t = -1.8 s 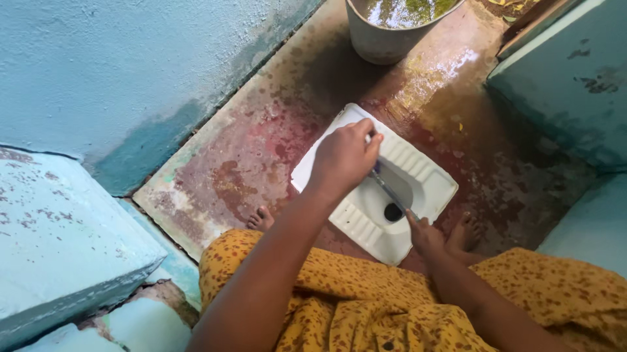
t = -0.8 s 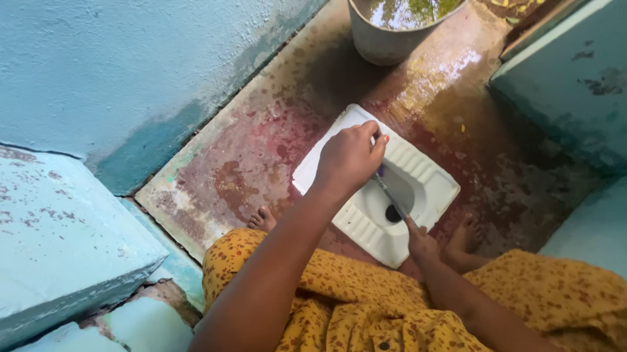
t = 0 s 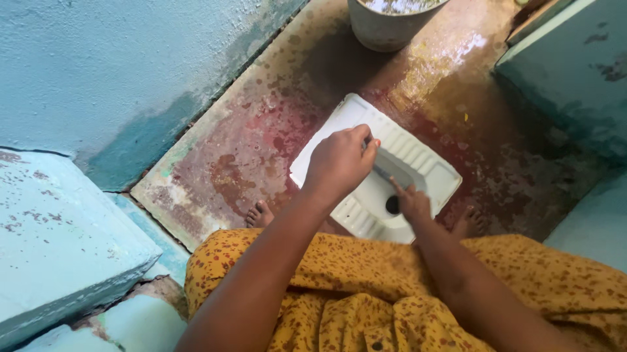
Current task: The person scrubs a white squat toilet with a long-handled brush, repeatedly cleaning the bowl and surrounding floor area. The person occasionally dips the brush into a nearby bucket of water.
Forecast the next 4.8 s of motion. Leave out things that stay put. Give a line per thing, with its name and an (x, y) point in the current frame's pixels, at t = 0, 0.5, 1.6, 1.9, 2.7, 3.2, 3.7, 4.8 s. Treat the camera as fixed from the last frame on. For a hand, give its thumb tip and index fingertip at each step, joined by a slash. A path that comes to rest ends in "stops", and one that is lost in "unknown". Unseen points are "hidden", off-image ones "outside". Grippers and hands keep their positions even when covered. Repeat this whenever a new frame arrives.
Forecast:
gray long-handled toilet brush with purple bristles: (383, 173) (383, 172) (399, 186) (387, 188) (366, 192) (364, 183) (360, 187) (366, 175)
left hand: (377, 142)/(364, 145) (377, 143)/(363, 145) (375, 138)/(363, 140) (388, 132)/(376, 133) (382, 138)/(370, 141) (379, 138)/(367, 140) (376, 137)/(363, 140) (375, 138)/(360, 142)
right hand: (409, 198)/(393, 179) (409, 197)/(395, 179) (424, 216)/(409, 192) (410, 211)/(396, 190) (371, 198)/(373, 189) (365, 195)/(371, 195) (369, 200)/(371, 197) (375, 194)/(377, 187)

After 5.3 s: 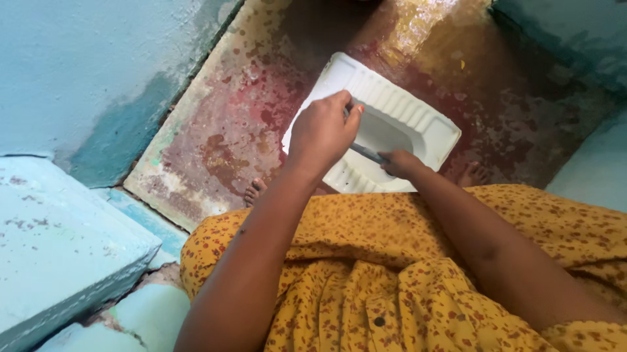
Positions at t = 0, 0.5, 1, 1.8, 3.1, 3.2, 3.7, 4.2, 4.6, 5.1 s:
gray long-handled toilet brush with purple bristles: (364, 152) (370, 151) (364, 147) (368, 156) (380, 168) (386, 170) (391, 143) (392, 176) (392, 174) (391, 184)
left hand: (359, 107)/(347, 110) (360, 108)/(349, 110) (362, 110)/(349, 113) (362, 109)/(346, 113) (364, 113)/(353, 117) (367, 114)/(355, 118) (367, 114)/(355, 119) (364, 114)/(352, 119) (364, 116)/(354, 121) (365, 118)/(355, 124)
right hand: (382, 166)/(381, 153) (386, 169)/(383, 154) (385, 163)/(387, 160) (386, 165)/(385, 154) (393, 190)/(393, 179) (400, 190)/(400, 179) (408, 157)/(401, 144) (396, 186)/(407, 187) (392, 192)/(398, 188) (390, 197)/(400, 197)

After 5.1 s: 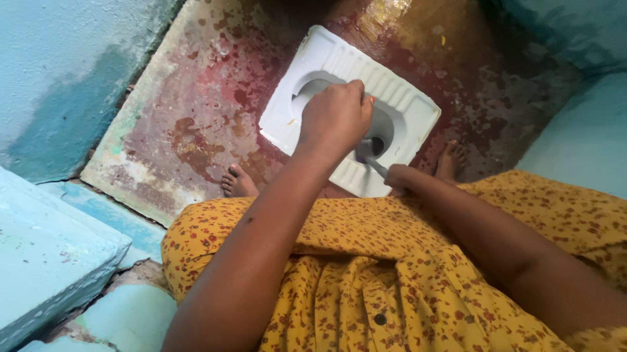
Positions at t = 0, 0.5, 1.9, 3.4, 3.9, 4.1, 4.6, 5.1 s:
gray long-handled toilet brush with purple bristles: (379, 168) (361, 164) (409, 130) (378, 138) (377, 151) (375, 162) (374, 161) (336, 175)
left hand: (371, 98)/(359, 104) (374, 99)/(360, 104) (373, 98)/(360, 105) (379, 114)/(365, 117) (378, 111)/(363, 115) (381, 110)/(366, 115) (381, 115)/(365, 115) (367, 118)/(354, 125)
right hand: (378, 181)/(387, 181) (367, 182)/(371, 180) (435, 134)/(429, 126) (382, 148)/(393, 144) (375, 163)/(384, 163) (371, 179)/(379, 178) (379, 182)/(387, 182) (372, 201)/(364, 180)

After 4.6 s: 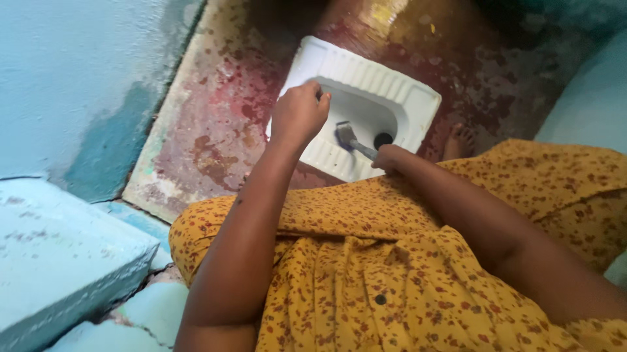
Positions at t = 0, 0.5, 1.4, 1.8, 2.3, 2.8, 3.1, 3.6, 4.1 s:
gray long-handled toilet brush with purple bristles: (363, 150) (326, 167) (330, 119) (331, 99) (346, 104) (386, 115) (368, 134) (412, 132) (426, 141)
left hand: (328, 96)/(318, 100) (287, 91)/(285, 102) (260, 67)/(270, 70) (267, 68)/(274, 71) (283, 65)/(284, 75) (300, 80)/(297, 89) (324, 112)/(318, 121) (328, 139)/(321, 148) (358, 210)/(358, 208)
right hand: (371, 168)/(381, 167) (364, 186)/(353, 168) (361, 139)/(348, 122) (356, 123)/(349, 105) (368, 134)/(365, 116) (395, 152)/(396, 131) (394, 163)/(391, 143) (404, 158)/(410, 160) (428, 177)/(434, 168)

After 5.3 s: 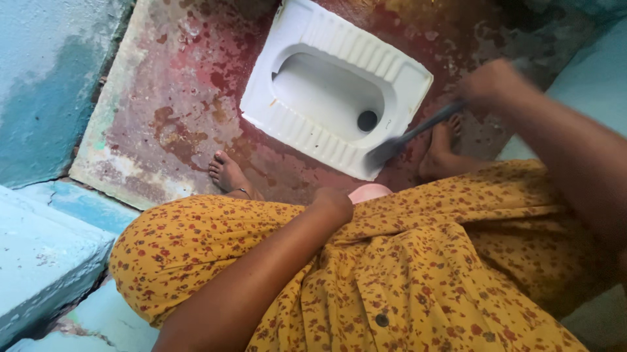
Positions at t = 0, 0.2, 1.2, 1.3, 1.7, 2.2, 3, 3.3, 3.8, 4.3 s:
gray long-handled toilet brush with purple bristles: (424, 126) (392, 146) (308, 127) (312, 132) (309, 114) (345, 129) (389, 92) (409, 105) (377, 86) (355, 114)
left hand: (343, 214)/(343, 210) (343, 213)/(342, 210) (347, 194)/(343, 196) (349, 191)/(343, 195) (347, 194)/(341, 196) (343, 199)/(340, 196) (343, 199)/(340, 196) (343, 199)/(341, 197) (340, 200)/(337, 201) (349, 176)/(337, 181)
right hand: (465, 114)/(457, 112) (438, 123)/(435, 124) (350, 136)/(344, 128) (355, 143)/(352, 135) (347, 137)/(347, 126) (382, 147)/(388, 145) (420, 106)/(413, 93) (428, 94)/(431, 92) (397, 84)/(400, 81) (380, 135)/(383, 137)

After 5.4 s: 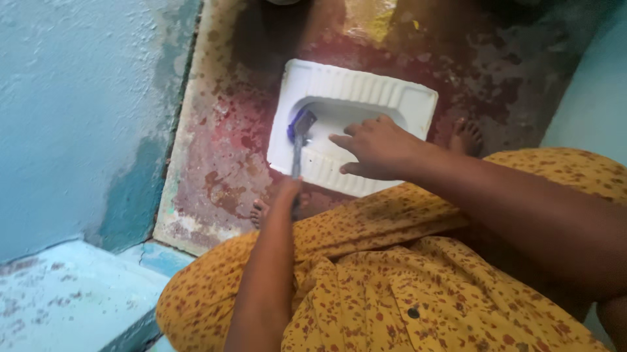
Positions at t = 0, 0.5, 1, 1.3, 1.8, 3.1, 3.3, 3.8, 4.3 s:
gray long-handled toilet brush with purple bristles: (297, 161) (355, 189) (325, 176) (321, 178) (258, 174) (272, 149) (324, 132) (264, 133) (349, 132)
left hand: (300, 178)/(295, 185) (345, 208)/(338, 208) (321, 202)/(306, 193) (318, 199)/(303, 195) (269, 205)/(255, 213) (286, 180)/(276, 189) (322, 170)/(311, 176) (282, 168)/(274, 176) (347, 167)/(336, 173)
right hand: (345, 175)/(335, 139) (351, 154)/(340, 114) (358, 161)/(343, 123) (359, 161)/(346, 125) (368, 126)/(359, 81) (379, 114)/(372, 67) (376, 113)/(371, 66) (374, 115)/(368, 68) (371, 118)/(366, 72)

